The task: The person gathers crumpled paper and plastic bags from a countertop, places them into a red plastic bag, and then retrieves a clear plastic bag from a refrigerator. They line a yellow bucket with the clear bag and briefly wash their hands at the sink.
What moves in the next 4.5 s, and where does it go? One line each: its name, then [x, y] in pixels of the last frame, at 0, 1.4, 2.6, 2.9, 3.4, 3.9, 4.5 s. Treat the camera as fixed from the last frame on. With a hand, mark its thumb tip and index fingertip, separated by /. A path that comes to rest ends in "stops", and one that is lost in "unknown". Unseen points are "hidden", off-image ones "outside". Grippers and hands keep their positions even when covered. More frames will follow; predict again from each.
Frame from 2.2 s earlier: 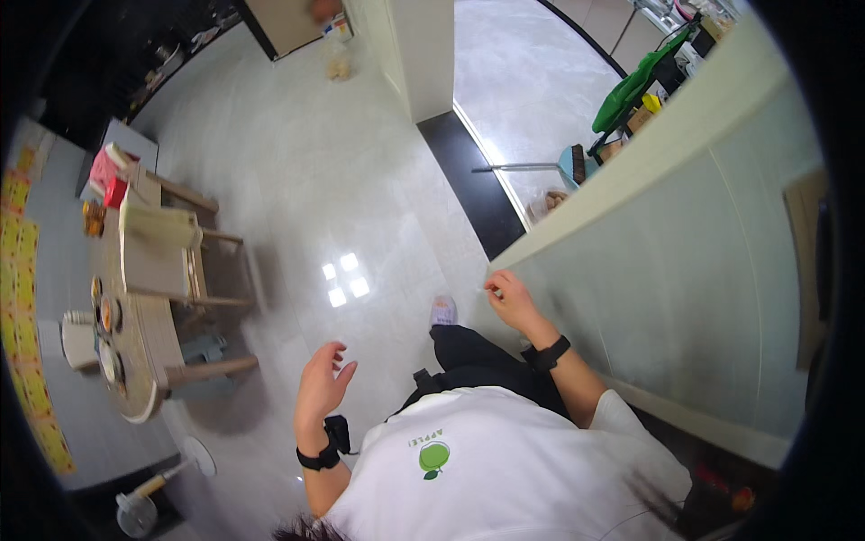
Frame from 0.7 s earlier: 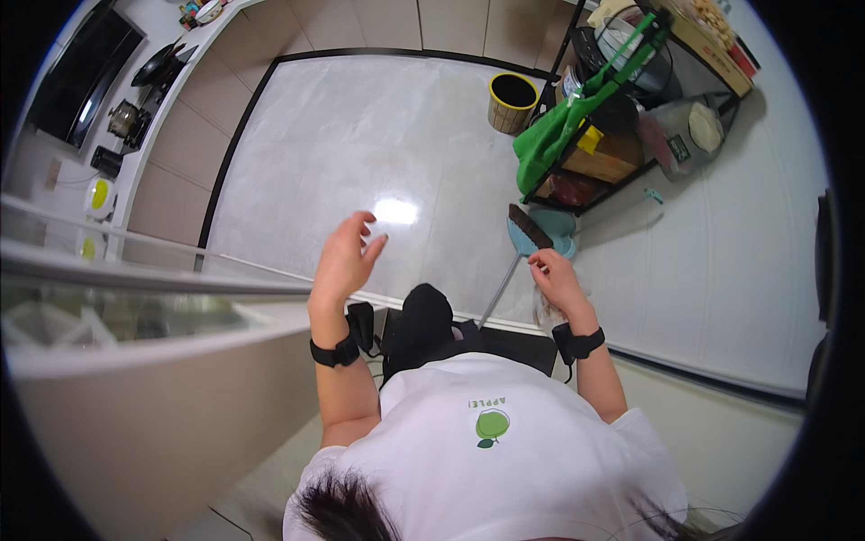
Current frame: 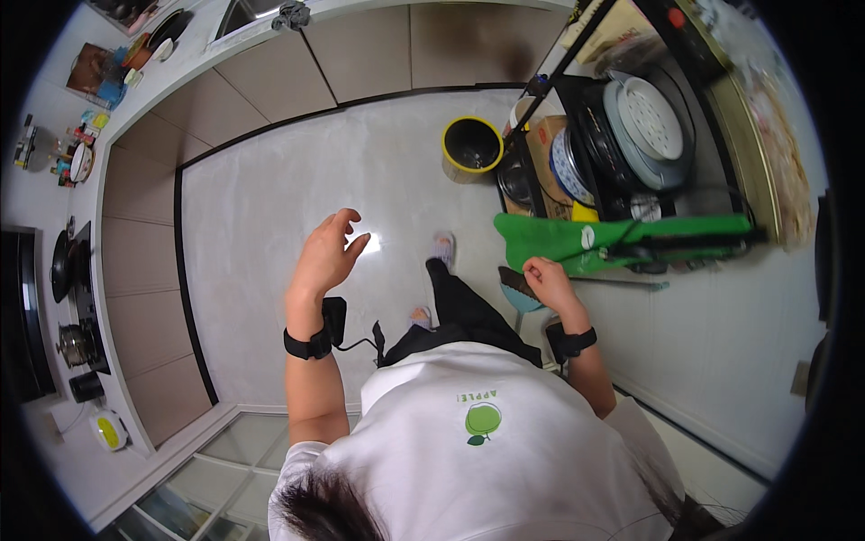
beige tote bag: hidden [610, 5] [618, 8] [614, 20] [612, 25] stops
white plastic bag with red print: hidden outside outside [603, 20] [598, 19] [591, 28] [591, 28]
left hand: [365, 237]/[354, 221] outside outside [591, 18]/[592, 21] [629, 25]/[628, 25] [604, 27]/[599, 29] [614, 35]/[620, 32]
right hand: [527, 272]/[526, 269] [541, 14]/[544, 10] [572, 15]/[593, 11] [575, 15]/[590, 13] [566, 19]/[576, 20] [559, 15]/[567, 18] [563, 19]/[569, 22]

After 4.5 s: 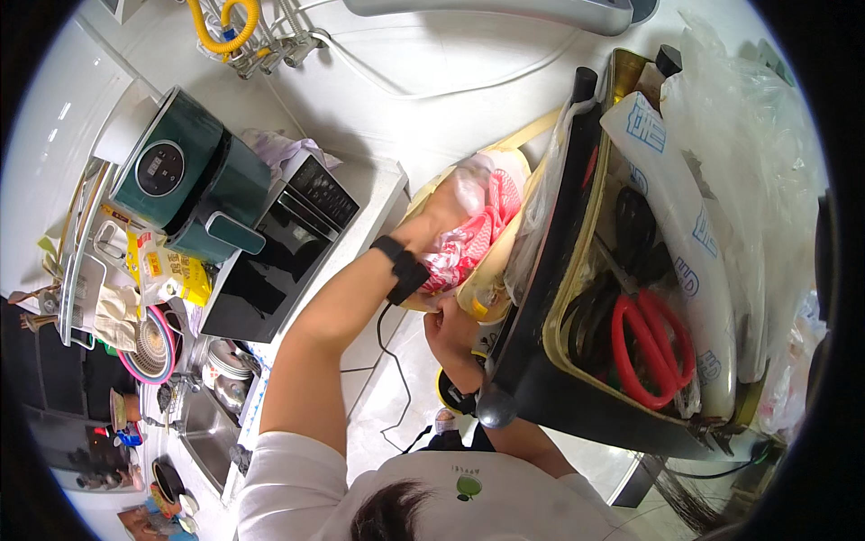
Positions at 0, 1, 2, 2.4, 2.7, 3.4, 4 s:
beige tote bag: [476, 227] [455, 226] [463, 226] [469, 216] [471, 215] [465, 230] [446, 217]
white plastic bag with black and yellow print: hidden hidden hidden hidden hidden [491, 191] [459, 268]
small crumpled clear plastic bag: [472, 183] [448, 275] [429, 298] [436, 302] [440, 305] [431, 300] hidden
left hand: [478, 216]/[473, 190] [414, 298]/[441, 281] [444, 226]/[453, 213] [471, 175]/[469, 181] [449, 199]/[443, 198] [466, 202]/[479, 173] [433, 277]/[435, 252]
right hand: [431, 313]/[438, 304] [426, 312]/[444, 297] [427, 305]/[441, 293] [426, 315]/[438, 296] [424, 317]/[436, 300] [426, 307]/[446, 281] [438, 305]/[449, 297]

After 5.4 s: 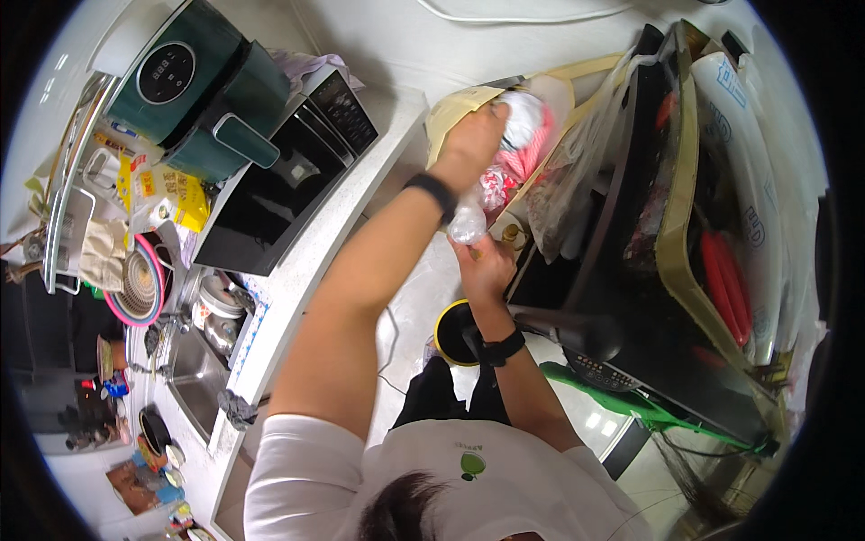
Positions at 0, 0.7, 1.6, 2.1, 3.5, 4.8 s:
beige tote bag: [497, 156] [492, 142] [483, 154] [483, 151] [488, 153] [505, 181]
white plastic bag with black and yellow print: [520, 119] [524, 95] stops
small crumpled clear plastic bag: [468, 220] [487, 193] [495, 186] [495, 186] [495, 186] hidden
white plastic bag with red print: [496, 187] [484, 168] [507, 154] [512, 136] [512, 136] hidden
left hand: [486, 132]/[489, 122] [470, 190]/[502, 171] [512, 133]/[536, 129] [476, 123]/[485, 120] [483, 173]/[479, 181] [414, 30]/[431, 34]
right hand: [452, 238]/[468, 241] [468, 213]/[487, 212] [458, 244]/[465, 250] [447, 242]/[453, 233] [468, 253]/[477, 259] [484, 247]/[498, 231]

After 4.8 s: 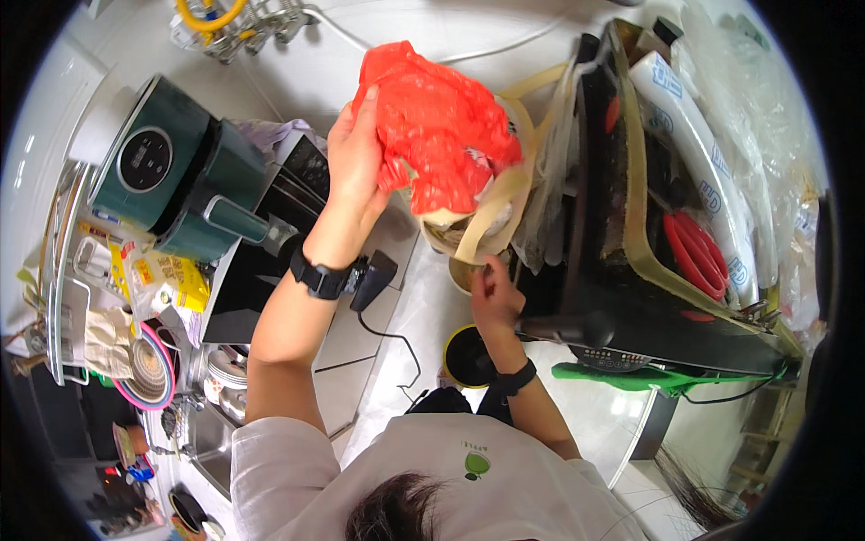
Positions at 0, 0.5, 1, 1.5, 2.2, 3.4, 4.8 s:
beige tote bag: [480, 210] [460, 174] [460, 174] [460, 174] [460, 174] [460, 174] [465, 193]
red plastic bag: [435, 124] [245, 367] [220, 465] [380, 498] [318, 540] outside [451, 179]
left hand: [376, 93]/[391, 93] [240, 335]/[252, 339] [222, 484]/[223, 469] [361, 518]/[347, 506] [374, 523]/[361, 513] [396, 529]/[396, 518] [449, 229]/[456, 222]
right hand: [475, 275]/[484, 257] [385, 298]/[379, 284] [355, 370]/[362, 370] [435, 380]/[437, 382] [408, 465]/[405, 459] outside/[394, 526] [455, 273]/[454, 271]

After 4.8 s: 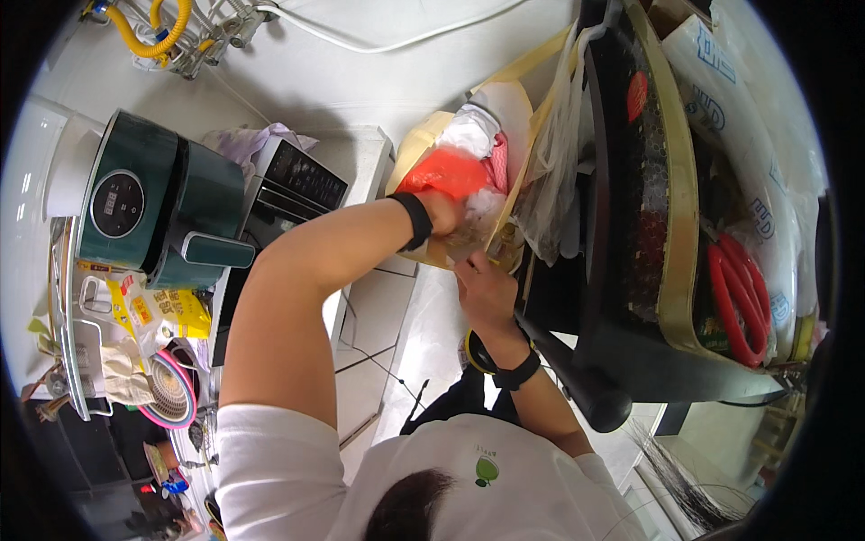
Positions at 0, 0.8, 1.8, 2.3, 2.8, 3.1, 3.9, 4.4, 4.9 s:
beige tote bag: [466, 183] [458, 181] [462, 188] [465, 183] [466, 185] [464, 183] [471, 194] [472, 175] [459, 157]
red plastic bag: [446, 174] [449, 133] [443, 153] [443, 153] [443, 153] [443, 153] [443, 153] [443, 153] [462, 180]
left hand: [453, 223]/[460, 214] [501, 155]/[499, 141] [472, 218]/[477, 211] [477, 166]/[475, 159] [485, 234]/[481, 228] [481, 230]/[478, 223] [474, 211]/[484, 205] [479, 226]/[484, 207] [475, 241]/[482, 225]
right hand: [462, 275]/[460, 274] [470, 269]/[473, 271] [468, 272]/[469, 272] [472, 275]/[475, 273] [457, 280]/[461, 281] [463, 275]/[465, 275] [469, 282]/[474, 281] [454, 275]/[459, 256] [460, 302]/[456, 263]

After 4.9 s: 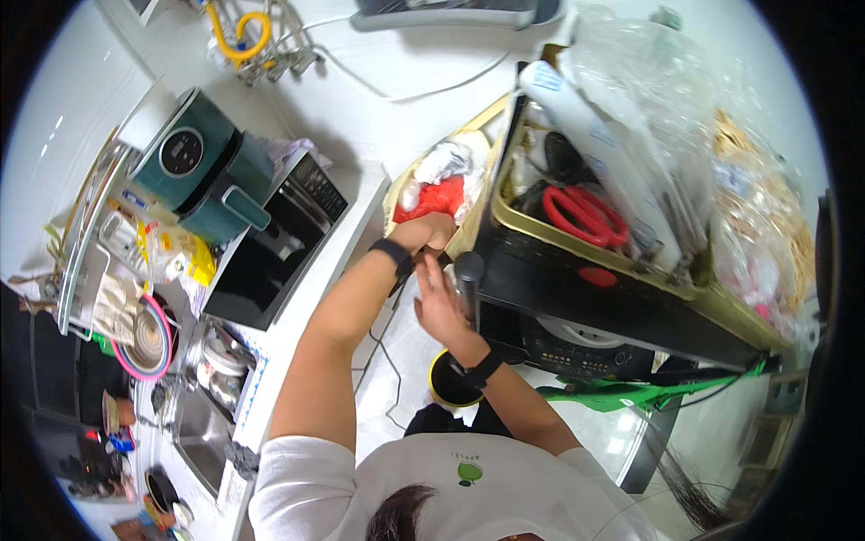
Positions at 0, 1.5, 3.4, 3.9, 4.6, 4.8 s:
left hand: [438, 252]/[447, 244] [671, 477]/[679, 472] unknown
right hand: [421, 302]/[422, 269] [648, 510]/[652, 506] unknown

